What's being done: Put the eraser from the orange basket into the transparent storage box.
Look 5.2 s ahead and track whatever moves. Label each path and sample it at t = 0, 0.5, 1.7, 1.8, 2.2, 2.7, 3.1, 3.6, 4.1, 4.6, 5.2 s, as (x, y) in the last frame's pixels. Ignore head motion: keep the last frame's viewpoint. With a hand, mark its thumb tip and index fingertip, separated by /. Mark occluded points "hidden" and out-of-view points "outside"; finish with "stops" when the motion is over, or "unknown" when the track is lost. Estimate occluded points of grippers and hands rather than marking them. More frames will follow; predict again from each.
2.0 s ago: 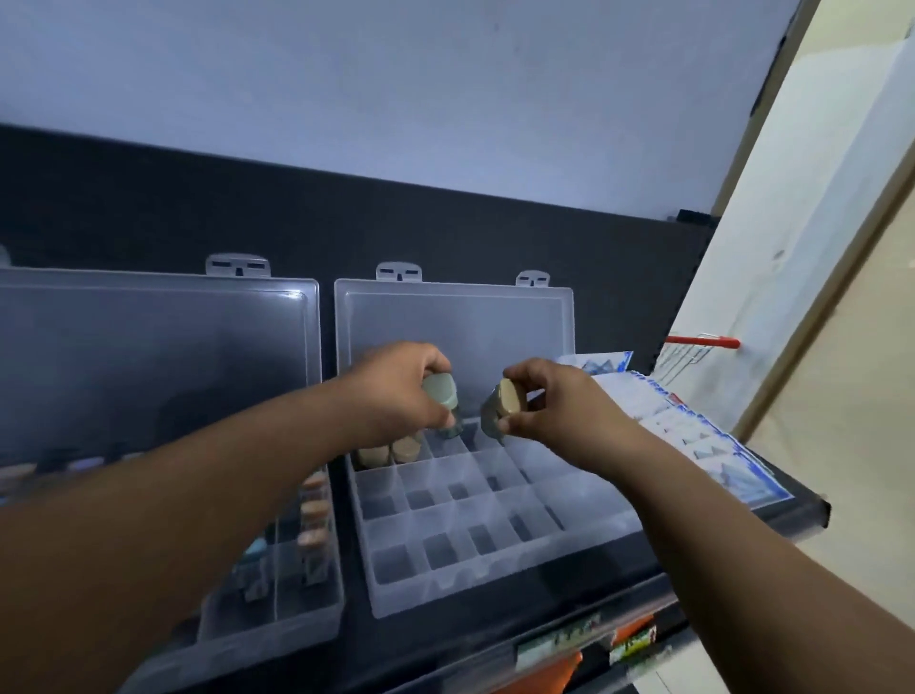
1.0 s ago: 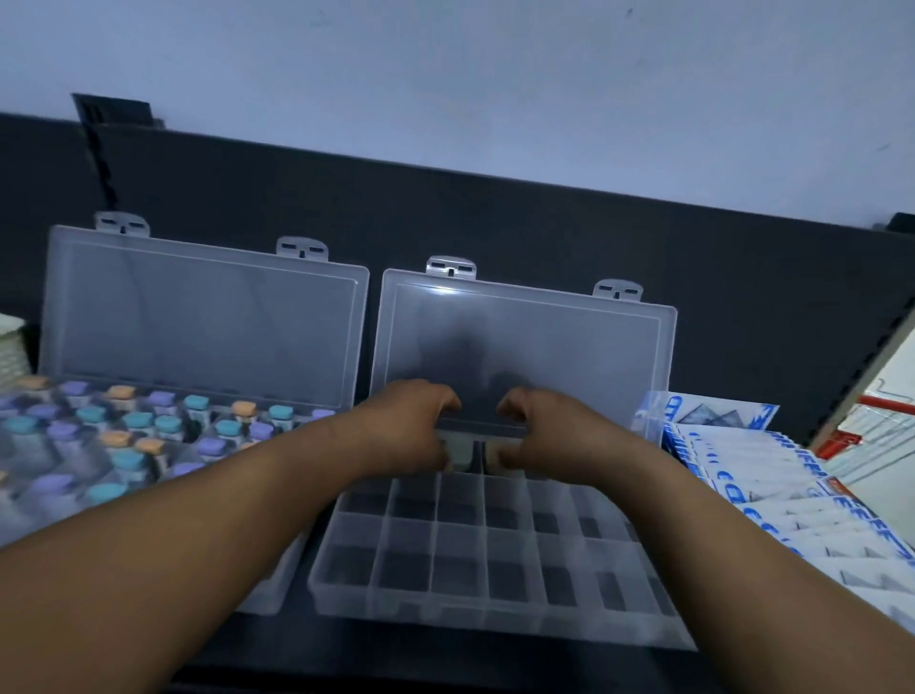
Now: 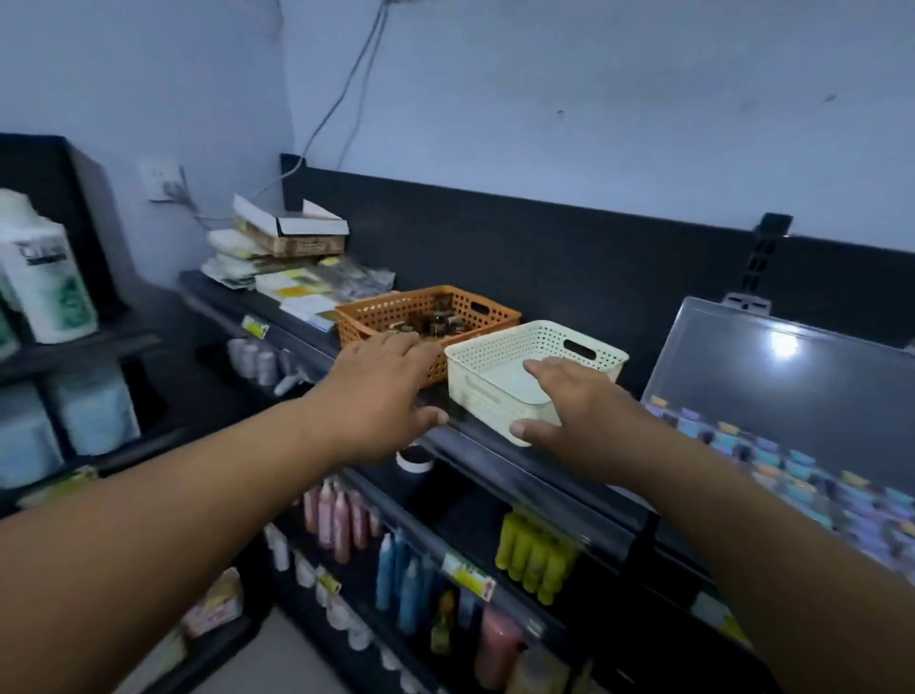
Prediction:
beige-capped eraser: hidden hidden (410, 336) (409, 330) (423, 289) (479, 308) (622, 459) outside outside outside outside
green-capped eraser: hidden hidden hidden hidden (419, 272) (476, 297) (647, 499) outside outside outside outside
left hand: (456, 407)/(448, 326) (393, 323)/(386, 277) (404, 341)/(423, 342) (407, 337)/(420, 334) (422, 307)/(433, 286) (478, 311)/(508, 298) (630, 488)/(678, 453) outside outside outside outside
right hand: (508, 420)/(522, 351) (442, 323)/(454, 288) (435, 346)/(434, 347) (434, 341)/(434, 344) (443, 303)/(462, 280) (521, 332)/(526, 316) (703, 531)/(718, 495) outside outside outside outside

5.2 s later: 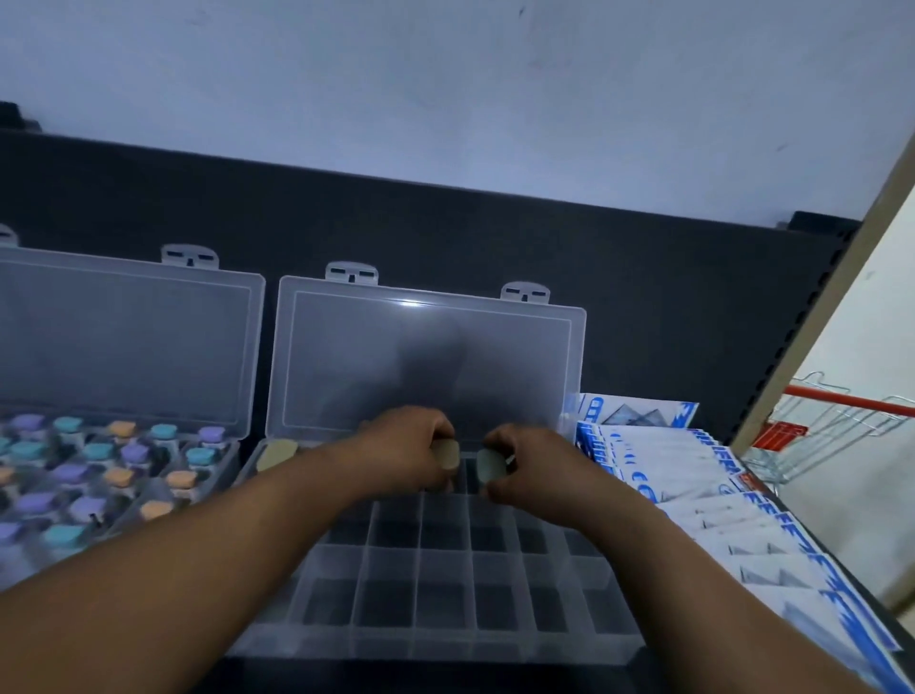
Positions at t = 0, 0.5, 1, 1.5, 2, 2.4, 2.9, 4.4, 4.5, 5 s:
left hand: (459, 489)/(460, 445) (422, 467)/(424, 417) outside unknown
right hand: (479, 488)/(476, 441) (460, 469)/(462, 413) (32, 526)/(101, 387) unknown

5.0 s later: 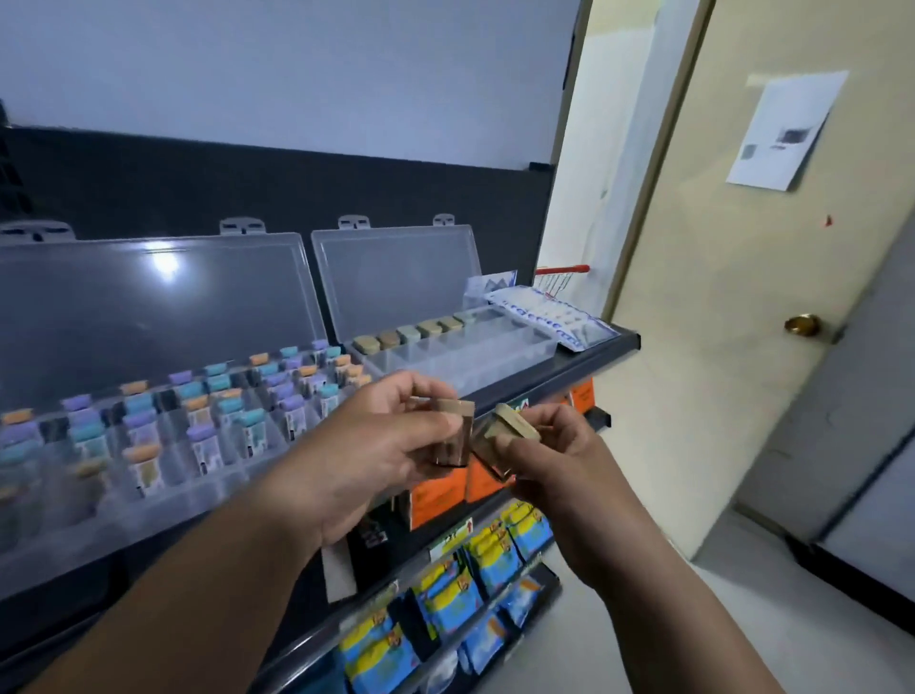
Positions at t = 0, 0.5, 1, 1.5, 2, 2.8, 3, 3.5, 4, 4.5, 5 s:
brown-capped eraser: (450, 431) (480, 321) (484, 293) (471, 310) (474, 323) stops
beige-capped eraser: (503, 438) (521, 323) (510, 282) (491, 306) (490, 316) stops
left hand: (456, 421)/(463, 399) (489, 305)/(485, 292) (506, 287)/(491, 267) (492, 309)/(480, 290) (493, 315)/(482, 300) (342, 358)/(299, 295) (132, 502)/(23, 401) unknown
right hand: (488, 439)/(505, 425) (517, 307)/(514, 296) (521, 280)/(516, 260) (501, 308)/(489, 288) (502, 317)/(492, 299) (374, 338)/(340, 303) (225, 423)/(158, 376) unknown

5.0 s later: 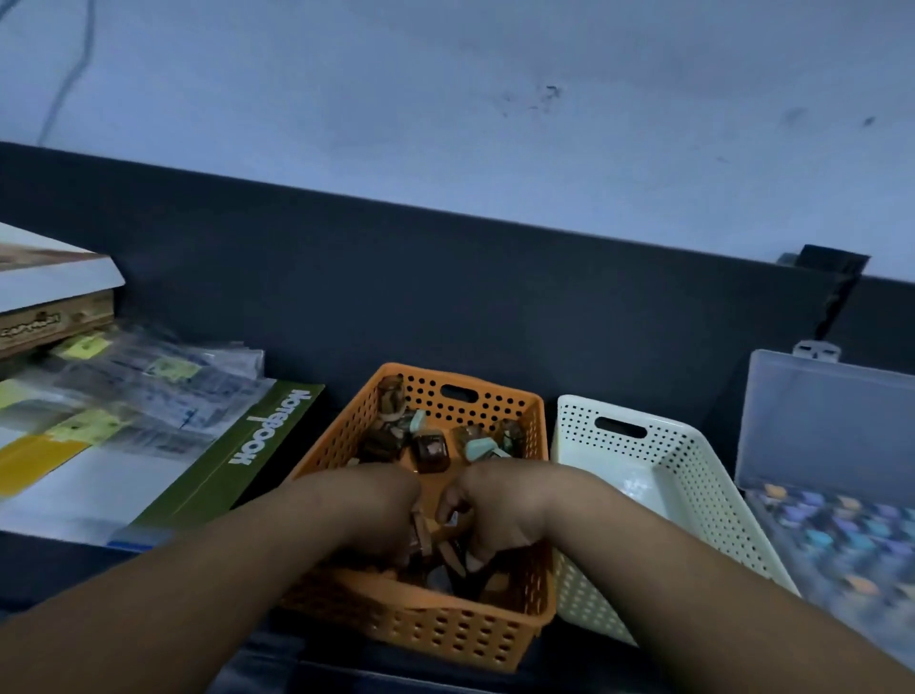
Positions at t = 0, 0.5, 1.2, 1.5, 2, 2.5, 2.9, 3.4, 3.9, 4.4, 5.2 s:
brown-capped eraser: (419, 535) (403, 455) (733, 483) outside outside outside outside outside outside stops
brown-capped eraser: (456, 521) (436, 461) (881, 530) outside outside outside outside outside hidden hidden hidden
left hand: (410, 556)/(426, 533) (405, 494)/(423, 452) (729, 449)/(760, 468) outside outside outside outside outside outside outside outside/(638, 591)
right hand: (468, 560)/(430, 510) (453, 489)/(439, 480) (781, 518)/(776, 473) outside outside outside outside outside outside outside (771, 690)/(680, 516)

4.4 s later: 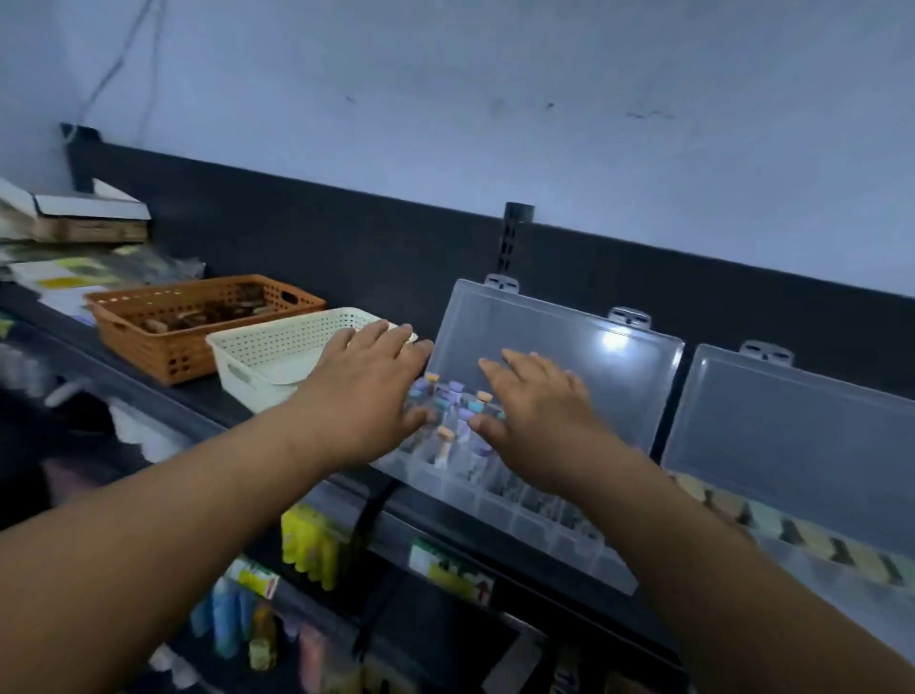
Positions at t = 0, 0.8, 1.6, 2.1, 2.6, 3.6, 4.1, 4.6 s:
tan-capped eraser: hidden hidden hidden (164, 339) (193, 303) (278, 383) (569, 515) (780, 488)
brown-capped eraser: hidden hidden hidden (231, 334) (228, 295) (332, 433) (661, 619) (912, 573)
left hand: (443, 400)/(437, 323) (72, 311)/(79, 253) (177, 337)/(206, 333) (179, 335)/(193, 345) (193, 324)/(211, 313) (304, 407)/(327, 381) (622, 520)/(640, 498) (805, 511)/(831, 478)
right hand: (467, 407)/(479, 349) (135, 317)/(173, 272) (219, 321)/(238, 301) (221, 347)/(235, 335) (223, 298)/(233, 284) (323, 430)/(356, 391) (659, 621)/(702, 567) outside

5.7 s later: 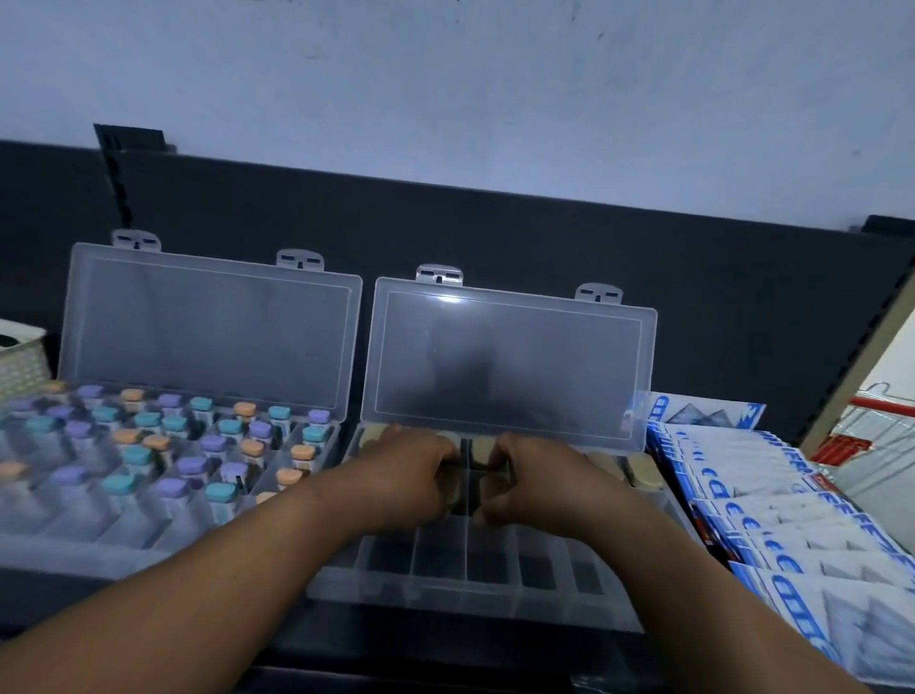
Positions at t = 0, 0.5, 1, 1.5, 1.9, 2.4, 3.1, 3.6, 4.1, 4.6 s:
left hand: (447, 505)/(461, 484) (327, 443)/(337, 361) outside outside outside outside outside outside outside outside
right hand: (473, 518)/(481, 476) (362, 443)/(372, 377) outside outside outside outside outside outside outside outside

